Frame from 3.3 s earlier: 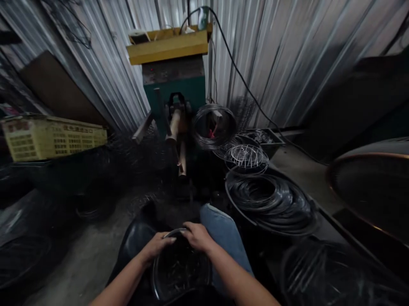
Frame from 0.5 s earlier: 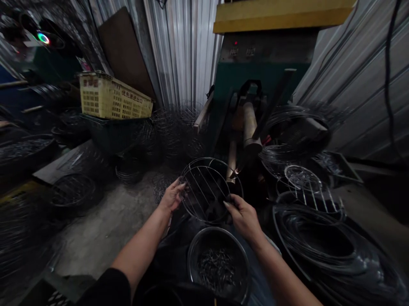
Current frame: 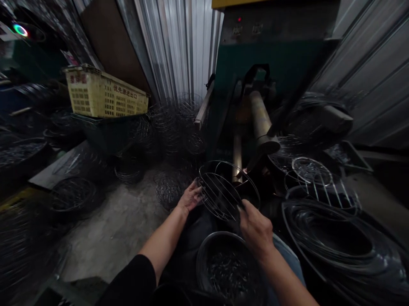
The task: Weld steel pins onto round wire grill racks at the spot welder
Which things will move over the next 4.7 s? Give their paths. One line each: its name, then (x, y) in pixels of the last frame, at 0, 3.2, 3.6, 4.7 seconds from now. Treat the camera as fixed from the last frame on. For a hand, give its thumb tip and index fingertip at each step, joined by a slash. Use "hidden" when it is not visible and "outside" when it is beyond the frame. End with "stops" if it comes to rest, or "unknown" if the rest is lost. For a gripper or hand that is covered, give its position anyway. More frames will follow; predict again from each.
round wire grill rack: (224, 193) (250, 173) (243, 166) (237, 168)
left hand: (202, 187)/(199, 179) (233, 176)/(218, 163) (222, 170)/(208, 163) (217, 169)/(207, 166)
right hand: (241, 207)/(237, 199) (282, 175)/(283, 173) (234, 260)/(228, 253) (252, 251)/(250, 249)

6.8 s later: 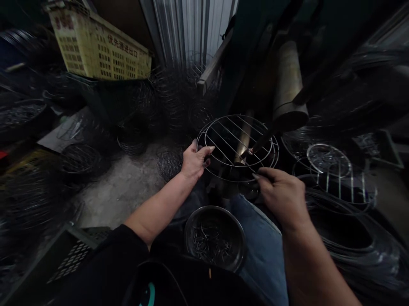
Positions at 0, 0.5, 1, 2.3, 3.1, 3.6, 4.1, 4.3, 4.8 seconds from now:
round wire grill rack: (238, 146) (237, 141) (240, 138) (240, 140) (240, 142) (240, 139) stops
small steel pin: (254, 173) (246, 162) (246, 158) hidden hidden hidden hidden hidden hidden
left hand: (217, 145)/(204, 143) (217, 141)/(206, 137) (216, 135)/(209, 131) (216, 135)/(208, 130) (220, 142)/(206, 139) (221, 140)/(207, 138) (221, 138)/(209, 130) (221, 137)/(208, 126) (221, 135)/(207, 127)
right hand: (257, 173)/(253, 170) (248, 167)/(249, 167) (248, 162)/(250, 164) (209, 234)/(203, 234) (249, 165)/(248, 164) (246, 164)/(247, 162) (247, 160)/(250, 162) (248, 157)/(251, 160) (248, 156)/(250, 158)

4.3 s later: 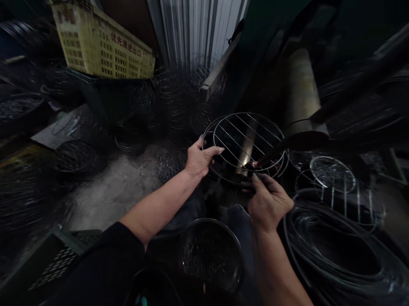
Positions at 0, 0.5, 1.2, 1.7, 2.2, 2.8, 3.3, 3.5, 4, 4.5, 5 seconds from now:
round wire grill rack: (245, 146) (244, 148) (245, 153) (247, 149) (242, 154) (242, 151) (245, 151) (247, 151) (247, 147) (246, 150) (250, 148)
left hand: (224, 148)/(211, 134) (224, 145)/(209, 135) (226, 147)/(216, 141) (222, 138)/(213, 130) (220, 150)/(208, 139) (223, 153)/(206, 138) (226, 154)/(209, 138) (227, 154)/(210, 139) (227, 149)/(210, 136) (230, 149)/(216, 141) (221, 136)/(214, 128)
right hand: (253, 172)/(256, 175) (253, 172)/(254, 173) (247, 179)/(250, 176) (202, 250)/(198, 252) unknown

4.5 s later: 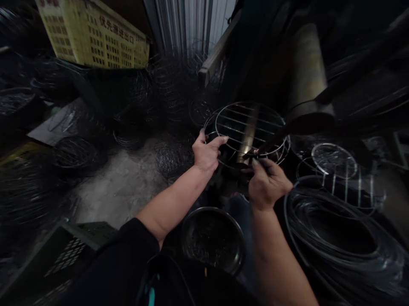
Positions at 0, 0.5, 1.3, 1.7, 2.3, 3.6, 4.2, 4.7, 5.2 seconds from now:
round wire grill rack: (247, 136) (251, 135) (242, 142) (241, 141) (241, 139) (243, 136) (236, 140) (231, 143) (229, 145)
small steel pin: hidden hidden (265, 201) (254, 209) (249, 162) hidden hidden hidden hidden
left hand: (231, 135)/(216, 128) (221, 123)/(214, 116) (221, 144)/(205, 132) (220, 144)/(206, 137) (220, 142)/(205, 135) (222, 135)/(208, 127) unknown
right hand: (254, 159)/(252, 160) (206, 232)/(204, 233) (267, 204)/(269, 199) (258, 214)/(259, 211) (252, 166)/(254, 164) (254, 161)/(256, 162) (212, 244)/(210, 242) (225, 241)/(215, 234) (269, 236)/(269, 232)

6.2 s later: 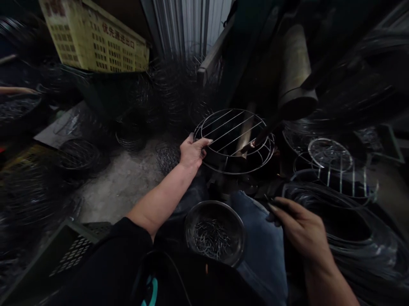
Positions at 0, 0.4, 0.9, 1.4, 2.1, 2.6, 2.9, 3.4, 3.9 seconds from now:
round wire grill rack: (234, 140) (234, 134) (235, 133) (237, 132) (238, 130) (237, 133) (237, 133) (234, 131) (237, 129)
small steel pin: (266, 199) (246, 155) (250, 156) (251, 153) (252, 151) (251, 149) hidden hidden hidden
left hand: (212, 140)/(200, 136) (214, 137)/(202, 131) (216, 134)/(205, 128) (217, 131)/(206, 122) (217, 129)/(205, 120) (216, 130)/(206, 122) (215, 126)/(207, 119) (216, 131)/(204, 123) (219, 128)/(208, 121)
right hand: (268, 205)/(268, 201) (249, 157)/(247, 155) (251, 159)/(253, 160) (252, 158)/(252, 158) (252, 156)/(253, 156) (253, 153)/(254, 156) (244, 157)/(241, 158) (246, 156)/(246, 155) (248, 155)/(247, 156)

